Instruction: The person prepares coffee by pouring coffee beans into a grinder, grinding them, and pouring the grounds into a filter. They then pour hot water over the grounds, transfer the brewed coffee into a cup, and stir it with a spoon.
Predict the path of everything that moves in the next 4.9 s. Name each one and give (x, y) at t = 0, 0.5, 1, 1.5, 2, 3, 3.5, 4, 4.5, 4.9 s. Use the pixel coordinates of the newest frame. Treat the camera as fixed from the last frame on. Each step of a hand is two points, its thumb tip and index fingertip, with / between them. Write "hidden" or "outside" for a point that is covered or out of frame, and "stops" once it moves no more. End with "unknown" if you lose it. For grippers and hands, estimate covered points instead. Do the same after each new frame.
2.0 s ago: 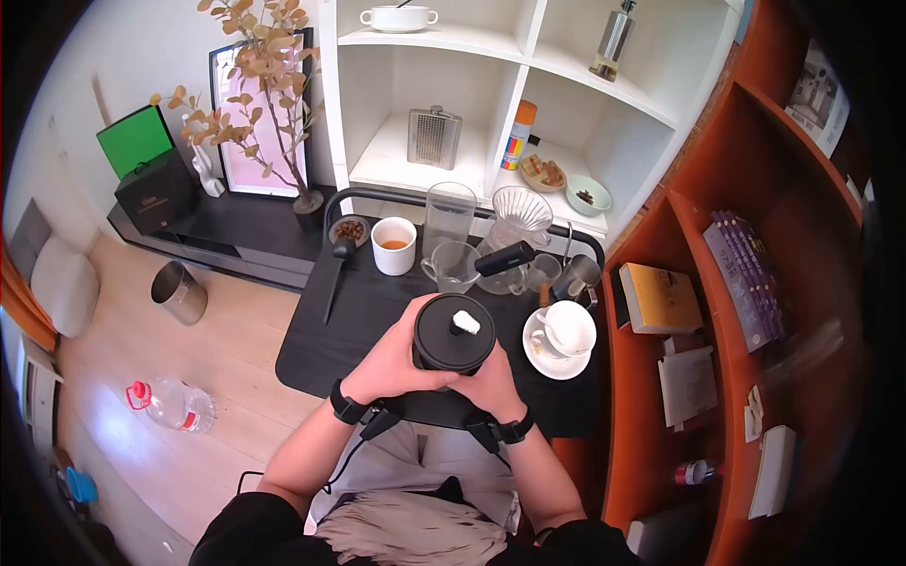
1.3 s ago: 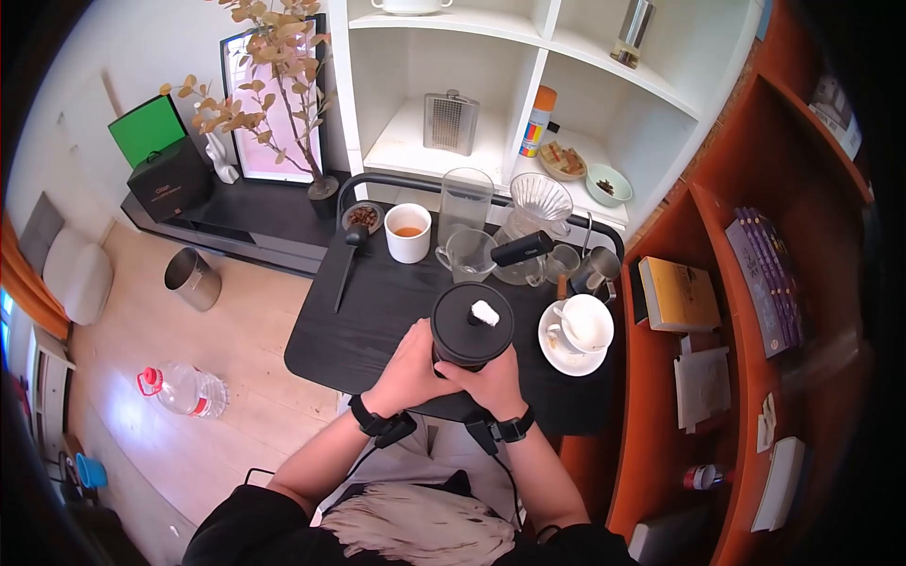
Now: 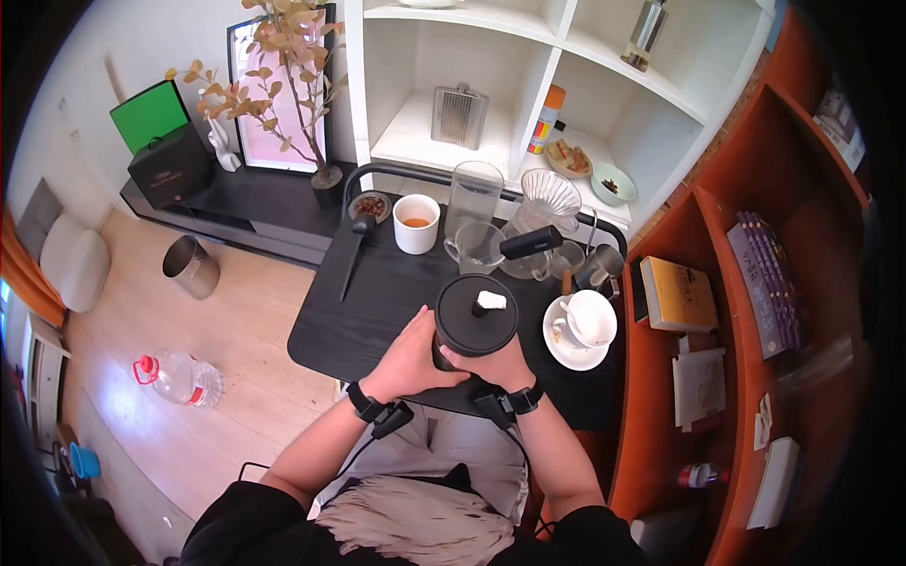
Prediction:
black coffee grinder body: (460, 347) (462, 337) (452, 327) (456, 330) (457, 331) (458, 328) stops
left hand: (465, 376)/(456, 318) (459, 373)/(444, 310) (460, 359)/(436, 299) (464, 361)/(443, 307) stops
right hand: (443, 353)/(450, 319) (442, 347)/(461, 301) (440, 343)/(443, 310) (448, 348)/(466, 290) (448, 363)/(450, 304) (453, 351)/(458, 311) (458, 346)/(462, 314) (453, 346)/(457, 312) (453, 343)/(459, 308) (452, 338)/(461, 302)

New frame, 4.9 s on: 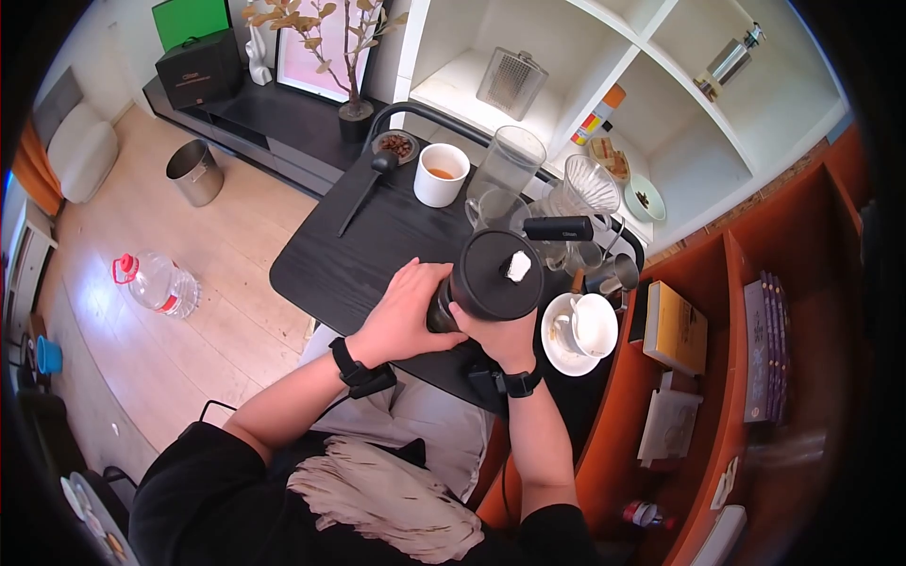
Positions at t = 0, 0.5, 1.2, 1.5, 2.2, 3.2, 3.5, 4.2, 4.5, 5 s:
black coffee grinder body: (467, 297) (464, 296) (468, 301) (465, 296) (498, 288) (542, 276) (546, 273) (556, 271) stops
black grinder lid with white tab: (501, 275) (496, 272) (502, 278) (499, 272) (531, 270) (586, 270) (587, 265) (592, 266) (596, 265) (600, 264)
glass grinder jar: (442, 316) (440, 315) (445, 319) (441, 317) (454, 314) (480, 310) stops
white cylindrical cup: (442, 174) (442, 174) (442, 174) (442, 174) (442, 174) (442, 174) (441, 171) (440, 200) (444, 229) (452, 247)
left hand: (457, 335)/(453, 271) (459, 335)/(455, 272) (460, 340)/(458, 275) (459, 337)/(455, 274) (461, 341)/(460, 273) (451, 207)/(411, 144) (454, 200)/(423, 158) (431, 234)/(428, 166) (428, 259)/(436, 195) (423, 267)/(448, 207)
right hand: (450, 305)/(471, 269) (451, 302)/(470, 267) (452, 311)/(468, 275) (456, 303)/(467, 268) (467, 307)/(489, 272) (513, 293)/(536, 245) (514, 291)/(537, 248) (521, 290)/(539, 247) (526, 286)/(546, 245) (529, 284)/(550, 244)

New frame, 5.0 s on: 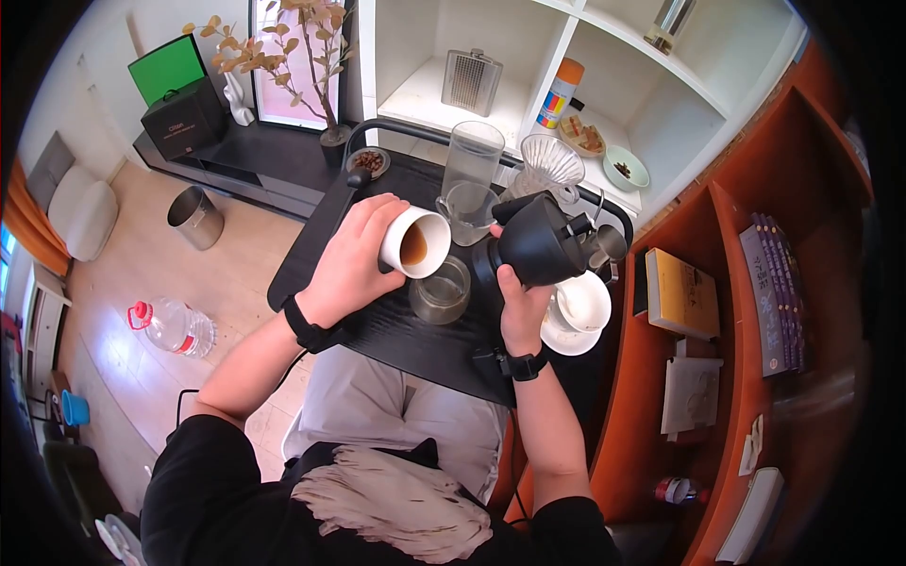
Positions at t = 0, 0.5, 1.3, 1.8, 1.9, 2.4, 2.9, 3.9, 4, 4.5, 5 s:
white cylindrical cup: (416, 242) (420, 245) (425, 239) (446, 258) (448, 259) (448, 252) (439, 239) (396, 183) (396, 187) (408, 184) (410, 181)
left hand: (398, 267)/(406, 207) (403, 265)/(417, 210) (398, 259)/(427, 219) (420, 255)/(456, 253) (422, 255)/(460, 258) (422, 252)/(458, 255) (407, 245)/(444, 231) (404, 209)/(380, 164) (409, 202)/(380, 177) (422, 210)/(392, 179) (408, 222)/(397, 206)
right hand: (495, 265)/(515, 224) (496, 264)/(516, 225) (494, 265)/(516, 225) (499, 262)/(519, 223) (503, 261)/(522, 224) (511, 262)/(532, 223) (510, 261)/(529, 224) (510, 262)/(529, 223) (509, 263)/(528, 224) (515, 264)/(531, 224) (479, 281)/(505, 242)

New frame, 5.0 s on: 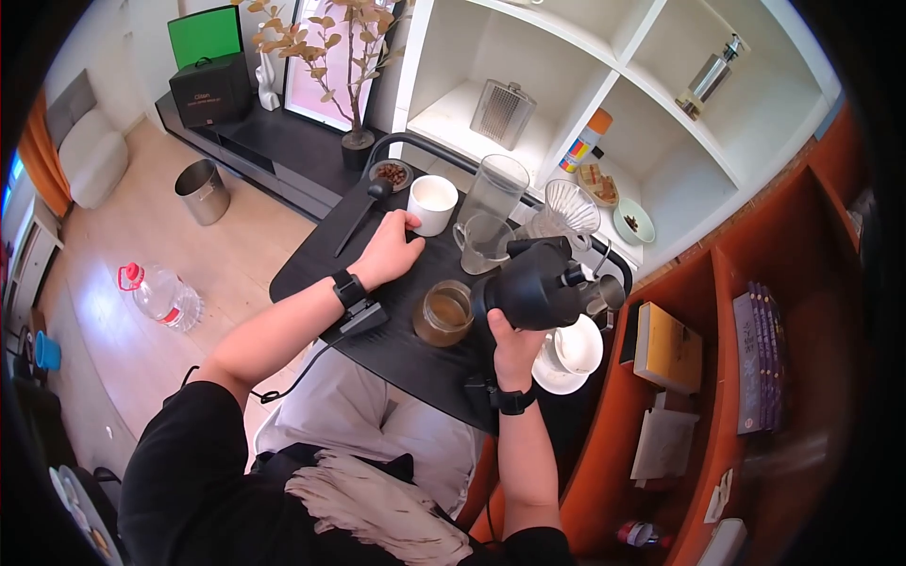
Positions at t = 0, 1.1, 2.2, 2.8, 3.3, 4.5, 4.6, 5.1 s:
black coffee grinder body: (524, 293) (453, 295) (455, 299) (454, 297) (452, 300) stops
black grinder lid with white tab: (561, 282) (490, 280) (490, 285) (490, 286) (490, 289) (487, 298) stops
glass grinder jar: (443, 313) (410, 312) stops
left hand: (421, 241)/(413, 223) (438, 343)/(433, 279) (434, 340)/(429, 279) (434, 340)/(429, 278) (434, 344)/(432, 283) (435, 358)/(434, 274) stops
right hand: (487, 311)/(516, 278) (425, 312)/(455, 279) (441, 331)/(484, 287) (444, 330)/(483, 287) (431, 322)/(454, 291) (427, 326)/(455, 287) stops

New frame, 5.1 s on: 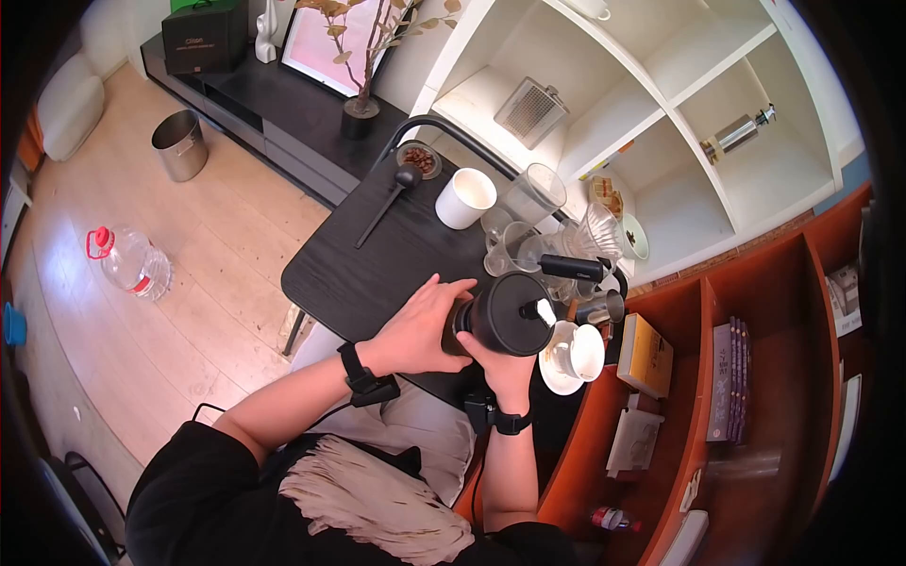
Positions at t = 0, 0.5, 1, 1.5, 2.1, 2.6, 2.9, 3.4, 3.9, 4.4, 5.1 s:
black coffee grinder body: (487, 317) (485, 317) (484, 318) (499, 347) (465, 312) (465, 315) (471, 313) (465, 313) (484, 307) (494, 303) (483, 293)
black grinder lid with white tab: (521, 314) (519, 314) (516, 310) (535, 324) (500, 303) (502, 305) (508, 303) (499, 303) (523, 291) (572, 297) hidden
left hand: (464, 361)/(473, 283) (466, 362)/(473, 285) (466, 362)/(470, 285) (491, 358)/(496, 277) (478, 346)/(487, 286) (483, 344)/(489, 284) (485, 340)/(490, 286) (483, 339)/(486, 283) (492, 345)/(496, 284) (492, 340)/(494, 282) (382, 247)/(373, 225)
right hand: (457, 337)/(488, 299) (457, 333)/(485, 300) (460, 327)/(482, 303) (493, 370)/(570, 280) (479, 334)/(482, 275) (483, 338)/(476, 282) (487, 328)/(487, 272) (487, 335)/(476, 276) (506, 324)/(490, 264) (552, 313)/(566, 259) (474, 335)/(505, 294)

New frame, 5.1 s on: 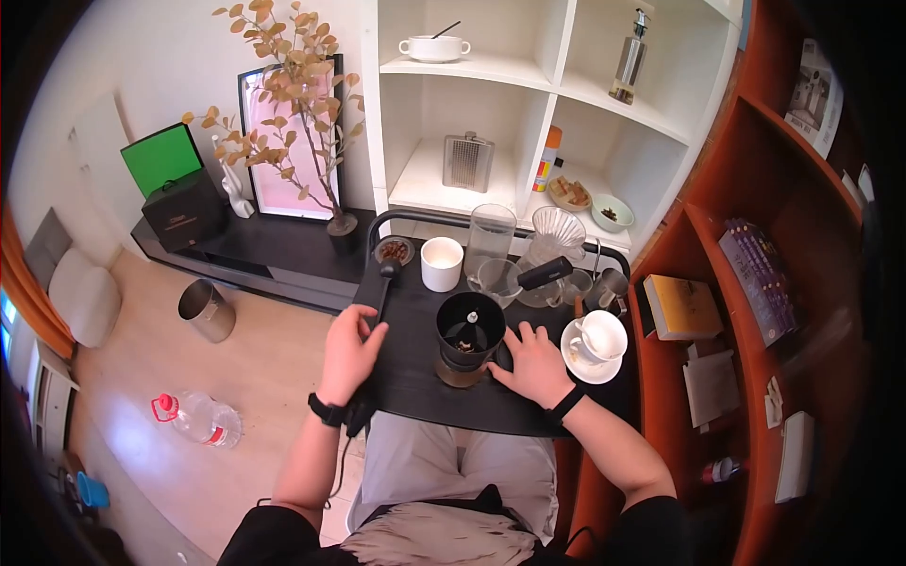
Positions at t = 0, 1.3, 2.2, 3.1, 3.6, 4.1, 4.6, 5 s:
black long-handled coffee scoop: (384, 294) (427, 232) (549, 319) (543, 338) (531, 331) (533, 310) stops
small clear cup of coffee beans: (394, 252) (394, 252) (394, 252) (391, 244) (446, 260) (472, 281) (488, 292) (504, 297)
left hand: (385, 330)/(371, 316) (426, 234)/(430, 266) (392, 281)/(358, 251) (403, 266)/(375, 235) (426, 317)/(424, 239) (437, 321)/(455, 247) (441, 327)/(476, 257) (434, 317)/(482, 258)
right hand: (493, 367)/(504, 322) (492, 386)/(498, 351) (547, 363)/(536, 378) (539, 377)/(525, 389) (542, 374)/(523, 370) (553, 359)/(536, 347) stops

